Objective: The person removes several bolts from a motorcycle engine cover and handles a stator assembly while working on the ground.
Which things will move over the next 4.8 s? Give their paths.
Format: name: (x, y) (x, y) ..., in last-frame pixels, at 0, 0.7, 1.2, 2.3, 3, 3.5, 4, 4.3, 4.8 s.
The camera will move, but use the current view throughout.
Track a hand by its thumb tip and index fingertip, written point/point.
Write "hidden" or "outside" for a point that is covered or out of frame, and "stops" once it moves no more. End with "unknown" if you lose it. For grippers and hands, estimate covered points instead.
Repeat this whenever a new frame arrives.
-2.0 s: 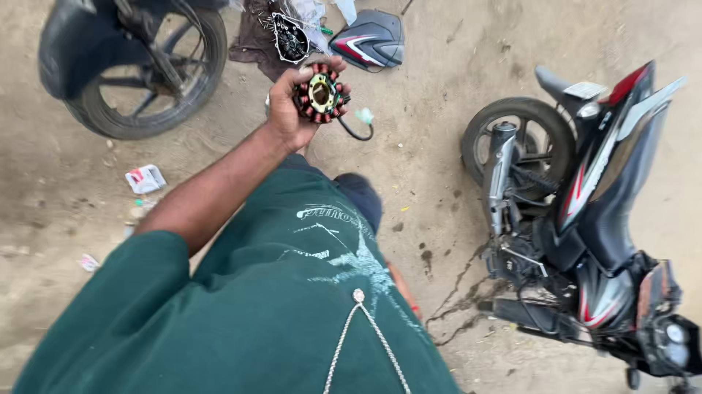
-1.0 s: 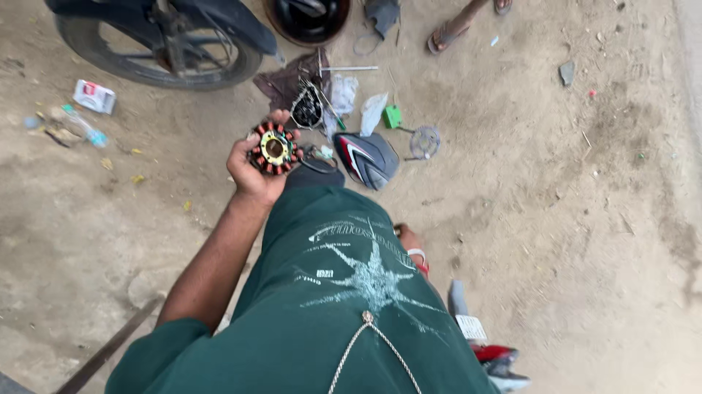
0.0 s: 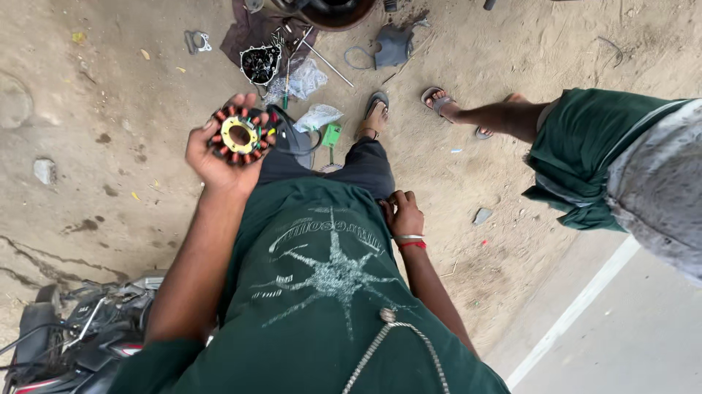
stator coil with yellow hub and wires: (239, 135) (417, 118) (359, 64) (370, 87) (363, 88) (313, 96) (268, 106) (274, 86) (264, 80)
left hand: (208, 122)/(237, 98) (426, 124)/(413, 101) (321, 62)/(313, 59) unknown
right hand: (380, 204)/(388, 201) (438, 117)/(418, 113) (362, 54)/(346, 58) (370, 79)/(368, 77) (362, 79)/(360, 77) (315, 88)/(308, 85) (266, 96)/(253, 99) (277, 75)/(268, 82) (267, 75)/(263, 70)

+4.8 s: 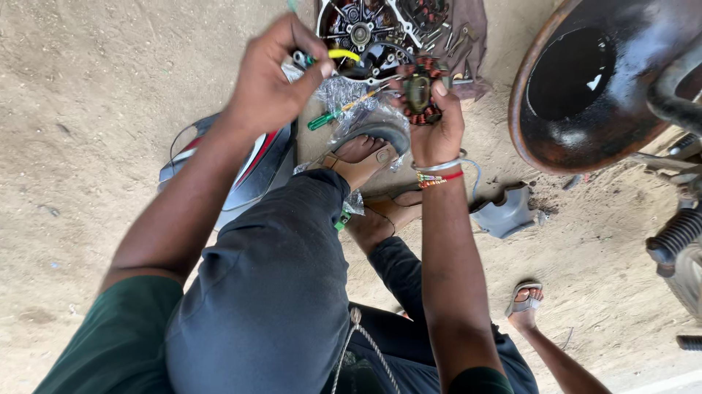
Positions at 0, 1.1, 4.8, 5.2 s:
stator coil with yellow hub and wires: (422, 90) (371, 142) (356, 28) (355, 28)
left hand: (332, 65)/(321, 57) (375, 148)/(399, 127) (354, 62)/(346, 20) unknown
right hand: (440, 88)/(427, 57) (424, 130)/(410, 102) (390, 74)/(412, 47) (410, 61)/(420, 45)

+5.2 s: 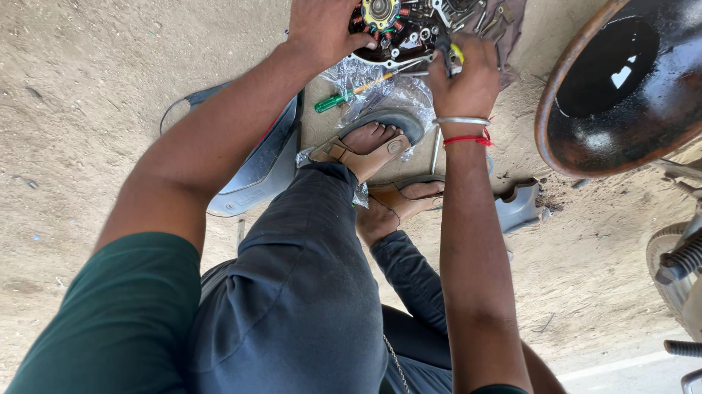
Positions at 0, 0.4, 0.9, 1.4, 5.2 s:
stator coil with yellow hub and wires: (381, 9) (379, 7) (381, 15) (379, 25) (384, 38)
silver-rimmed engine cover: (392, 24) (391, 24) (394, 31) (394, 38) (403, 48)
right hand: (441, 53)/(455, 36) (461, 34)/(464, 24) (469, 46)/(470, 30) (458, 47)/(459, 33) (419, 85)/(443, 67)

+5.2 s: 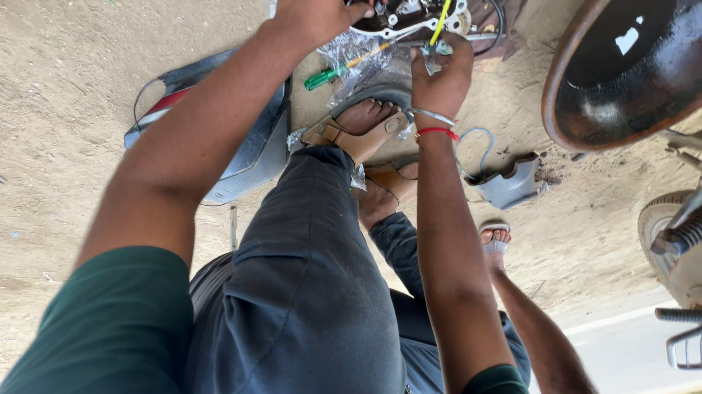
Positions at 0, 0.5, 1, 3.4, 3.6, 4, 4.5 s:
stator coil with yellow hub and wires: (378, 4) (436, 30) (429, 28) (425, 18) (418, 24) (416, 27) (424, 13)
silver-rimmed engine cover: (400, 15) (413, 24) (425, 0) (391, 18) (395, 2) stops
left hand: (370, 12)/(361, 5) (410, 32)/(410, 11) (418, 18)/outside (370, 25)/(369, 9) (392, 42)/(404, 11) (408, 45)/(418, 16) (417, 25)/(412, 10)
right hand: (419, 58)/(446, 37) (428, 54)/(440, 30) (411, 37)/(433, 2) (403, 50)/(431, 23) (409, 41)/(430, 20) (443, 29)/(440, 23) (435, 30)/(438, 17)

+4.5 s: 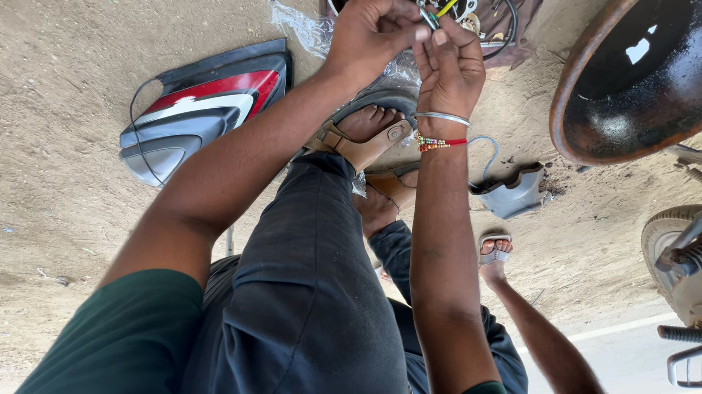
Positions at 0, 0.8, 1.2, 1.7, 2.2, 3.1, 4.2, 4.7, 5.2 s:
stator coil with yellow hub and wires: (433, 19) (415, 24) (418, 23) (415, 18) (397, 16) (367, 11) (417, 24) (420, 19) outside
left hand: (425, 30)/(420, 14) (407, 33)/(419, 7) (403, 33)/(416, 13) (386, 32)/(390, 8) (384, 54)/(388, 19) (389, 44)/(400, 28) (404, 45)/(407, 17) (400, 41)/(409, 17) outside
right hand: (444, 36)/(448, 23) (411, 47)/outside (407, 54)/(426, 4) (410, 41)/(426, 9) (411, 46)/(423, 24) (409, 31)/(416, 16) (413, 39)/(421, 28) (410, 42)/(414, 25) (399, 37)/(407, 9)

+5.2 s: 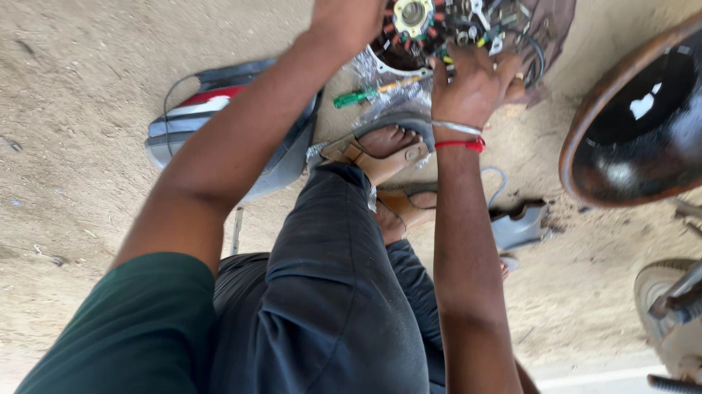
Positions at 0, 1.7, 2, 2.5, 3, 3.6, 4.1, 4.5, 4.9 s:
stator coil with yellow hub and wires: (412, 14) (437, 17) stops
silver-rimmed engine cover: (422, 31) (422, 31) (422, 31) (422, 31) (422, 31) (451, 14) (449, 17) (446, 15) (435, 13)
left hand: (383, 10)/(378, 7) outside unknown
right hand: (436, 67)/(448, 43) (523, 101)/(528, 101) (448, 128)/(452, 125) (375, 205)/(379, 200) (659, 118)/(652, 99) (454, 84)/(482, 50) (500, 72)/(507, 65) (550, 59)/(551, 60) (509, 67)/(520, 55)

